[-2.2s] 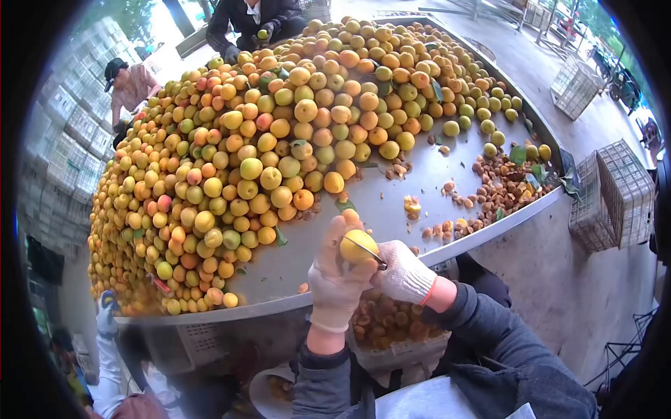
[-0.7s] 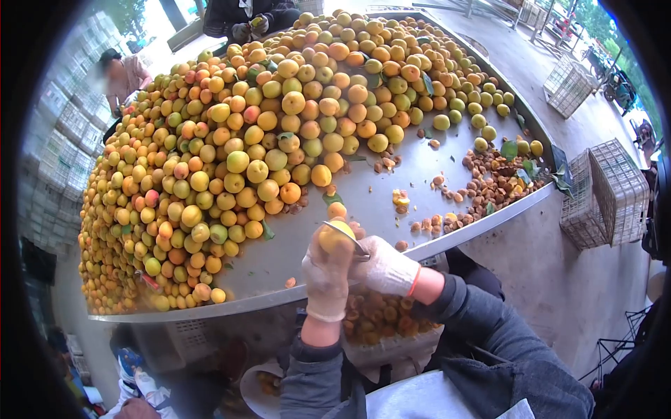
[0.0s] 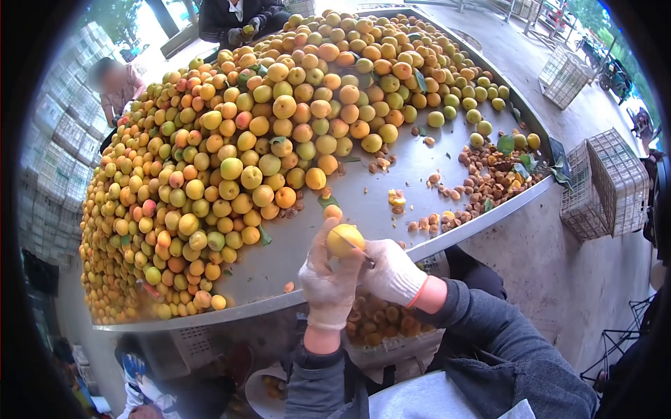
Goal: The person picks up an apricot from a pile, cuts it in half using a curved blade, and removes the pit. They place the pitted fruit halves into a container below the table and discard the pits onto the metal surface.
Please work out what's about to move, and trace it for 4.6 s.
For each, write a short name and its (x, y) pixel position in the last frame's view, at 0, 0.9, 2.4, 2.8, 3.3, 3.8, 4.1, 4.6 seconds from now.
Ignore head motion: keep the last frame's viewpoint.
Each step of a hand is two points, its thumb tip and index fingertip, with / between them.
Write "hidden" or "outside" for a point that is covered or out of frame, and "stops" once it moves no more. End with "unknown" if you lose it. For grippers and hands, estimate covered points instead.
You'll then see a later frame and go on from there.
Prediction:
curved knife with red handle: (367, 259) (365, 261) (375, 225) (378, 224) (371, 230) (365, 229) (369, 228) (384, 212)
large yellow apricot: (345, 242) (342, 241) (354, 246) (355, 251) (356, 257) (359, 242) (361, 233) (338, 244)
left hand: (370, 252)/(334, 221) (359, 252)/(321, 219) (355, 256)/(344, 227) (365, 257)/(350, 229) (354, 260)/(350, 240) (339, 250)/(339, 236) (362, 249)/(356, 233) (300, 235)/(311, 221)
right hand: (349, 268)/(342, 254) (358, 273)/(348, 267) (355, 246)/(352, 239) (360, 250)/(354, 239) (357, 255)/(351, 246) (343, 248)/(340, 240) (351, 250)/(346, 235) (359, 237)/(359, 220)

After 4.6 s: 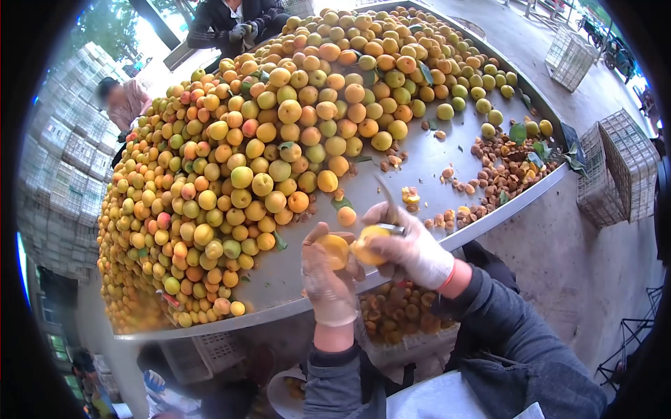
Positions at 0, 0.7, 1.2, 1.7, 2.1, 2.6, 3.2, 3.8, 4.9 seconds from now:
curved knife with red handle: (394, 215) (418, 198) (455, 206) (437, 178) (430, 218) (419, 183) (320, 251) (320, 269) hidden
large yellow apricot: (350, 249) (356, 277) (390, 272) (393, 278) (391, 281) (393, 290) (355, 284) (310, 276) (361, 254)
left hand: (312, 242)/(323, 227) (331, 251)/(365, 246) (385, 257)/(392, 246) (392, 260)/(395, 251) (407, 268)/(389, 244) (399, 273)/(395, 257) (387, 262)/(361, 237) (270, 255)/(314, 228) (339, 237)/(347, 220)
right hand: (370, 242)/(370, 224) (381, 217)/(371, 208) (402, 213)/(401, 199) (414, 189)/(405, 175) (389, 232)/(379, 221) (396, 196)/(387, 180) (315, 278)/(298, 272) (309, 281)/(297, 261) (377, 240)/(375, 231)

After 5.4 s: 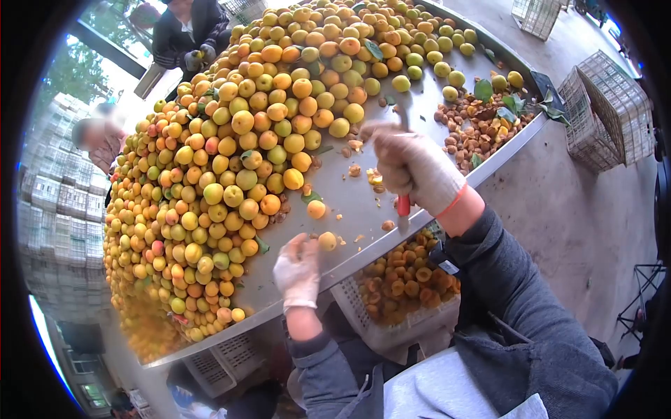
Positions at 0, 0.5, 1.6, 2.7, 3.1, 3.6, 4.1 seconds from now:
curved knife with red handle: (405, 136) (360, 221) (336, 244) (366, 216) (352, 219) (345, 214) (362, 187)
small yellow apricot: (327, 241) (308, 227) (306, 237) (289, 248) (301, 245) (317, 242) (345, 219)
left hand: (312, 244)/(302, 238) (310, 239)/(303, 211) (304, 244)/(294, 223) (305, 250)/(290, 230) (354, 250)/(329, 225) (289, 240)/(306, 223) (300, 254)/(339, 239)
right hand: (379, 141)/(368, 145) (348, 235)/(340, 231) (332, 263)/(327, 259) (349, 255)/(341, 252) (329, 248)/(327, 225) (331, 240)/(329, 227) (347, 210)/(337, 207)

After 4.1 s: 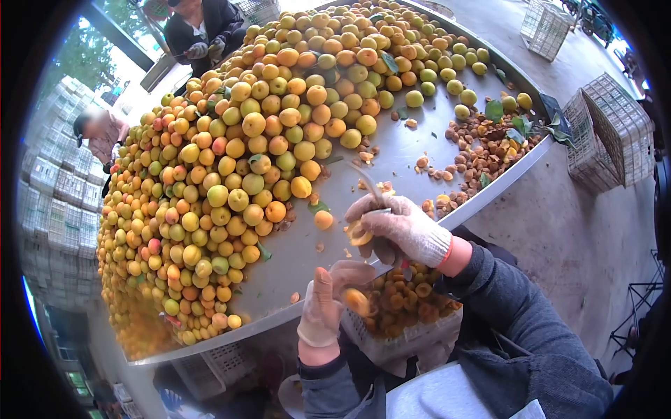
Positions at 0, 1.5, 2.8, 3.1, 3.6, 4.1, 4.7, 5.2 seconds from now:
curved knife with red handle: (380, 201) (415, 169) (381, 217) (365, 248) (352, 255) (353, 259) (355, 258) (351, 263)
small yellow apricot: (360, 233) (341, 255) hidden hidden hidden hidden hidden hidden
small orange apricot: (323, 220) (323, 220) (341, 223) (331, 236) (329, 246) (327, 253) (336, 254) (334, 258)
left hand: (311, 266)/(349, 252) (316, 244)/(339, 230) (339, 236)/(323, 214) (323, 245)/(315, 222) (331, 250)/(315, 234) (342, 256)/(328, 239) (354, 259)/(326, 238) (351, 259)/(330, 240)
right hand: (364, 224)/(352, 220) (385, 165)/(382, 153) (374, 235)/(364, 229) (361, 260)/(352, 252) (348, 266)/(340, 257) (353, 265)/(345, 262) (353, 263)/(341, 257) (348, 273)/(343, 268)

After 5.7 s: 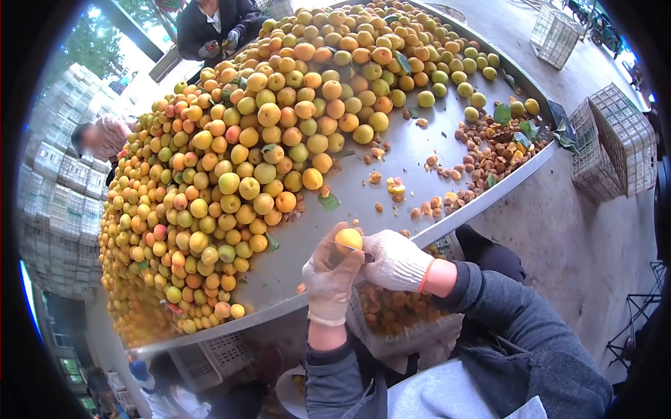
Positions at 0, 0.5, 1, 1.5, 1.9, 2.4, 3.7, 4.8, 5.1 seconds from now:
curved knife with red handle: (366, 256) (360, 250) (362, 254) (365, 262) (368, 259) (375, 223) (362, 243) (411, 176) (420, 181)
small orange apricot: (348, 241) (344, 243) (345, 246) (343, 247) (325, 249) (357, 257) hidden hidden (369, 259)
left hand: (363, 252)/(342, 224) (365, 250)/(339, 232) (359, 252)/(342, 232) (364, 256)/(342, 232) (346, 257)/(324, 233) (373, 261)/(350, 235) (328, 251)/(352, 233) (373, 246)/(371, 236) (350, 235)/(366, 221)
right hand: (360, 264)/(353, 257) (355, 272)/(352, 271) (356, 274)/(354, 275) (364, 267)/(353, 259) (366, 281)/(364, 283) (361, 261)/(355, 237) (353, 262)/(340, 258) (383, 184)/(374, 171) (389, 186)/(381, 174)

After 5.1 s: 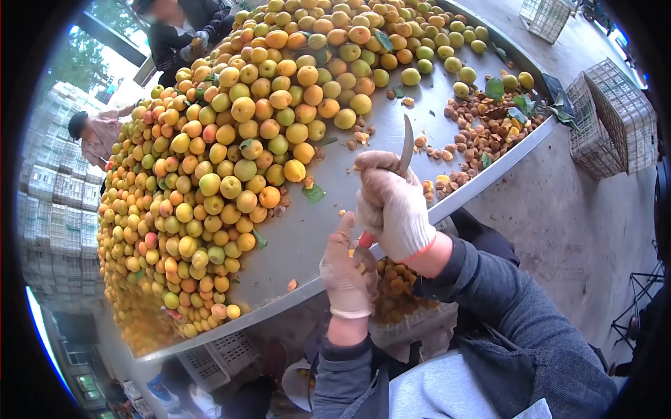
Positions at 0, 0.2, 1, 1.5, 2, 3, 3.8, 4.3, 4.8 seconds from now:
curved knife with red handle: (403, 169) (398, 165) (348, 239) (375, 190) (372, 186) (338, 245) (330, 260) (344, 254) (355, 248)
small orange apricot: (354, 255) (354, 254) (327, 246) (354, 273) hidden hidden hidden hidden hidden
round yellow apricot: (246, 242) (246, 242) (246, 242) (246, 242) (246, 242) (281, 239) (287, 253) (319, 245) (332, 239)
left hand: (332, 231)/(349, 213) (332, 233)/(351, 220) (300, 235)/(320, 213) (320, 262)/(326, 240) (235, 272)/(230, 261) (262, 248)/(279, 216) (276, 259)/(288, 234) (332, 251)/(313, 227) (348, 248)/(327, 214)
right hand: (367, 177)/(357, 163) (362, 178)/(353, 165) (341, 250)/(338, 237) (349, 202)/(353, 183) (349, 203)/(342, 205) (333, 264)/(327, 256) (325, 267)/(313, 256) (329, 265)/(323, 252) (343, 258)/(334, 243)

